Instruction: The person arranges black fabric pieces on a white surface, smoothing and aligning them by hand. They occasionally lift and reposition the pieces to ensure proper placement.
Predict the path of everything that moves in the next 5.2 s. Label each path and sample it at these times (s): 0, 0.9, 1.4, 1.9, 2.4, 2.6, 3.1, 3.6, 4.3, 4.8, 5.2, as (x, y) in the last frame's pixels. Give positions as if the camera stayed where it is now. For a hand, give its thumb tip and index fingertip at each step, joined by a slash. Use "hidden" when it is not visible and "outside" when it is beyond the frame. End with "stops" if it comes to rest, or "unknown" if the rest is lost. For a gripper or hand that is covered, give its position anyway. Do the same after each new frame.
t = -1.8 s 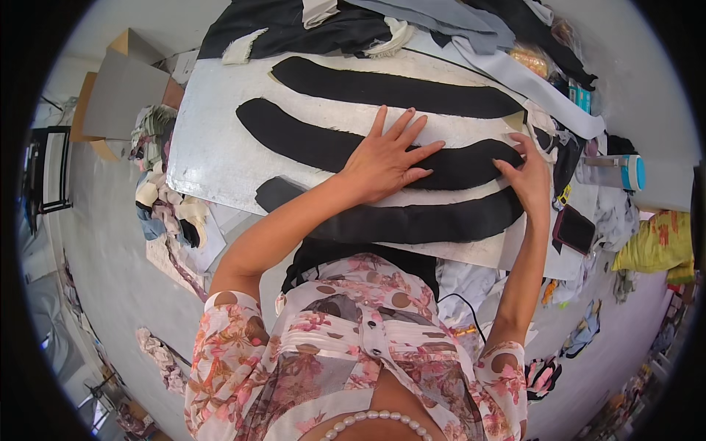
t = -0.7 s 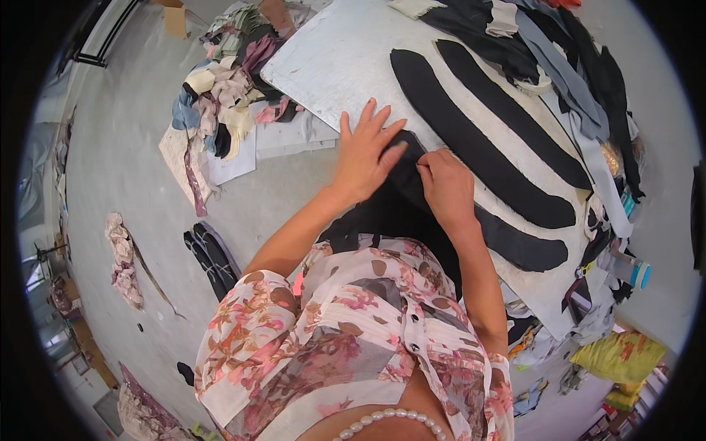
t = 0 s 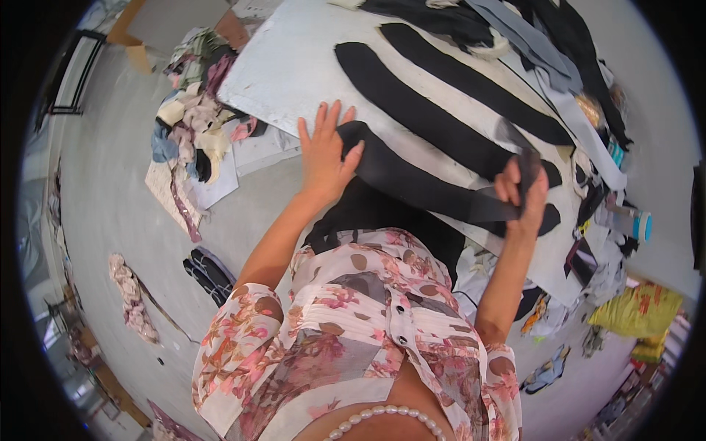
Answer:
sheer black interfacing strip: (518, 176) (525, 201) (520, 218) (504, 216) (513, 217) (529, 221) (589, 255) (563, 248) (535, 236) (508, 223) (479, 213)
left hand: (358, 145)/(350, 111) (468, 198)/(474, 190) (465, 190)/(470, 184) (465, 197)/(471, 188) (467, 199)/(471, 190) (466, 199)/(471, 190) (465, 197)/(471, 189) (444, 183)/(455, 163) (429, 197)/(440, 185) (490, 257)/(504, 221) (476, 188)/(492, 186)
right hand: (536, 172)/(520, 159) (555, 165)/(557, 159) (473, 209)/(484, 182) (493, 202)/(498, 193) (534, 192)/(530, 191) (549, 199)/(542, 196) (629, 235)/(626, 230) (586, 211)/(576, 196) (554, 208)/(543, 204) (513, 203)/(515, 184) (541, 228)/(546, 174)

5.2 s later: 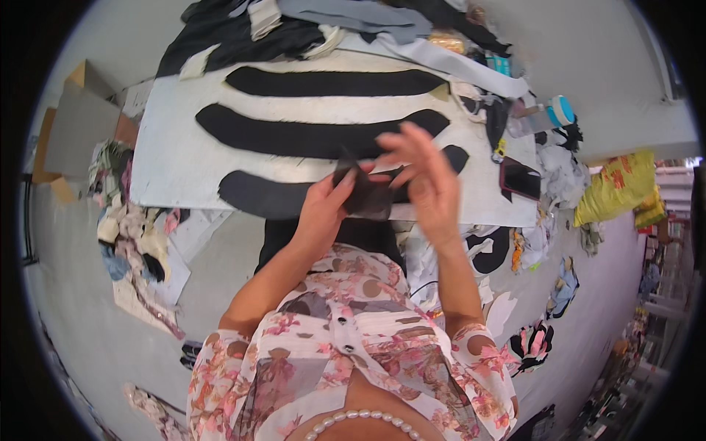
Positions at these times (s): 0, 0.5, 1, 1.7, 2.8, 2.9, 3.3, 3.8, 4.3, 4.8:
sheer black interfacing strip: (366, 193) (349, 176) (352, 155) (395, 197) (484, 187) (480, 185) (478, 177) stops
left hand: (353, 173)/(372, 163) (320, 133)/(337, 139) (280, 145)/(292, 139) (311, 205)/(314, 200) (342, 214)/(350, 195) (353, 216)/(366, 193) (350, 219)/(358, 198) (347, 219)/(347, 206) (237, 193)/(234, 183) (253, 187)/(237, 170)
right hand: (414, 174)/(404, 124) (398, 182)/(399, 178) (427, 165)/(426, 162) (467, 172)/(465, 162) (531, 176)/(534, 165) (523, 164)/(532, 148) (404, 209)/(396, 179) (410, 203)/(406, 177) (316, 206)/(315, 199) (281, 185)/(281, 180)

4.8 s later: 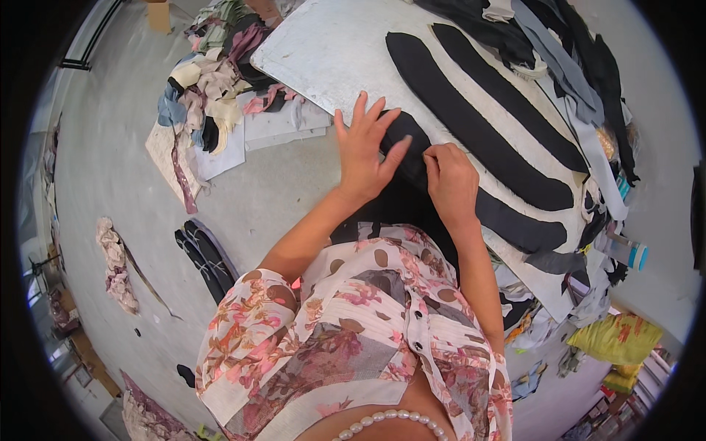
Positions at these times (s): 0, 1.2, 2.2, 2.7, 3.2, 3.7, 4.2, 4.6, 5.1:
sheer black interfacing strip: (413, 154) (459, 153) (544, 238) (547, 237) (540, 230) (548, 228) stops
left hand: (403, 139)/(398, 113) (390, 137)/(389, 103) (395, 143)/(397, 111) (476, 223)/(493, 212) (493, 212)/(497, 206) (492, 213)/(496, 207) (490, 220)/(490, 217) stops
right hand: (427, 156)/(432, 151) (480, 157)/(473, 155) (574, 257)/(576, 248) (576, 248)/(575, 237) (561, 242)/(576, 241) (500, 220)/(514, 205) (508, 222)/(514, 214) (508, 221)/(517, 210) (506, 218)/(508, 210)

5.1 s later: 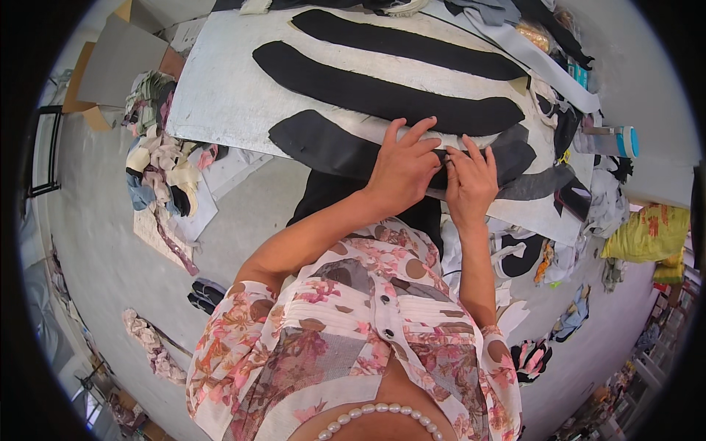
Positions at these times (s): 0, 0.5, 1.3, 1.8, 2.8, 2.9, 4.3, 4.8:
sheer black interfacing strip: (499, 152) (488, 163) (586, 165) (575, 157) (439, 163) (440, 163) (392, 147) (349, 159)
left hand: (432, 169)/(432, 167) (428, 168)/(426, 164) (441, 172)/(446, 155) (456, 188)/(472, 170) (403, 153)/(414, 149) (404, 154)/(415, 149) (380, 172)/(387, 140) (315, 117)/(332, 108)
right hand: (451, 162)/(449, 153) (508, 151)/(504, 143) (633, 168)/(628, 156) (622, 150)/(616, 140) (482, 192)/(498, 173) (483, 189)/(500, 168) (435, 179)/(426, 128) (447, 188)/(451, 179)

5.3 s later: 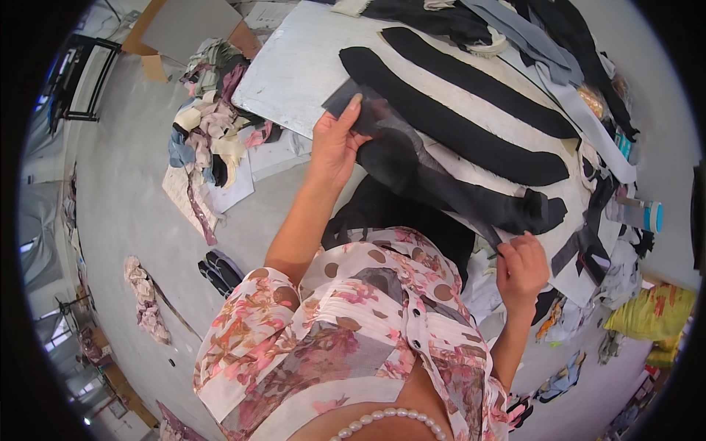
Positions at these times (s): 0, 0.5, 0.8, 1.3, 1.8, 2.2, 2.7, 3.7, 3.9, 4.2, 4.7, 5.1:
sheer black interfacing strip: (403, 149) (388, 129) (406, 149) (398, 133) (418, 133) (419, 197) (418, 186) (384, 160) (397, 163) (390, 133) (395, 110) (399, 99)
sheer black interfacing strip: hidden hidden hidden hidden (436, 114) (522, 145) (535, 145) (453, 196) hidden hidden hidden hidden
left hand: (354, 101)/(364, 93) (377, 100)/(395, 102) (368, 108)/(378, 120) (381, 98)/(398, 108) (416, 99)/(437, 110) (433, 221)/(445, 206) (417, 208)/(425, 201) (364, 161)/(391, 135) (351, 153)/(365, 133) (357, 120)/(358, 107) (360, 80)/(362, 80) (357, 62)/(349, 71)
right hand: (499, 253)/(503, 246) (411, 165)/(420, 134) (445, 159)/(449, 156) (431, 150)/(429, 105) (449, 119)/(454, 110) (592, 102)/(591, 107) (601, 134)/(595, 123) (421, 151)/(420, 144) (441, 151)/(440, 150) (440, 151)/(438, 149) (439, 160)/(440, 128) (443, 142)/(450, 111)

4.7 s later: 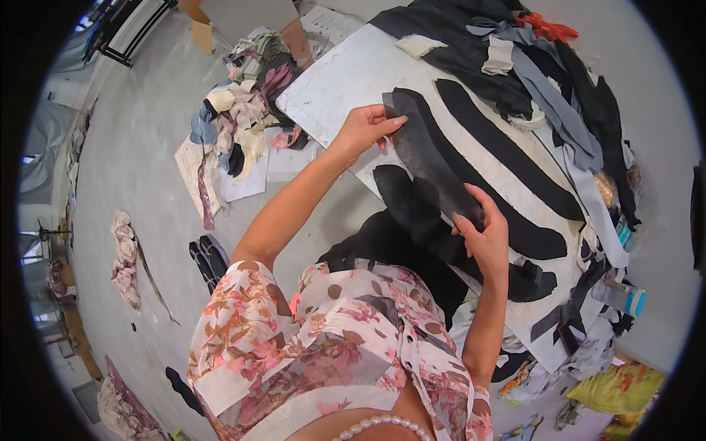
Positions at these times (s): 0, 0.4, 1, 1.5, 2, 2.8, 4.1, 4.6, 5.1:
sheer black interfacing strip: (430, 163) (435, 150) (434, 147) (448, 159) (422, 135) (431, 144) stops
sheer black interfacing strip: hidden hidden hidden (474, 227) (476, 231) (472, 234) (510, 235) (519, 240) (517, 242)
left hand: (404, 123)/(405, 122) (403, 102)/(392, 107) (406, 101)/(394, 90) (442, 138)/(449, 108) (454, 170)/(470, 147) (473, 194)/(493, 175) (463, 241)/(497, 220) (464, 238)/(488, 225) (479, 255)/(506, 238)
right hand: (456, 219)/(464, 188) (463, 201)/(476, 173) (462, 196)/(478, 169) (465, 198)/(484, 169) (489, 237)/(506, 229) (481, 256)/(494, 259) (526, 229)/(533, 227) (542, 256)/(544, 242) (535, 249)/(549, 230)

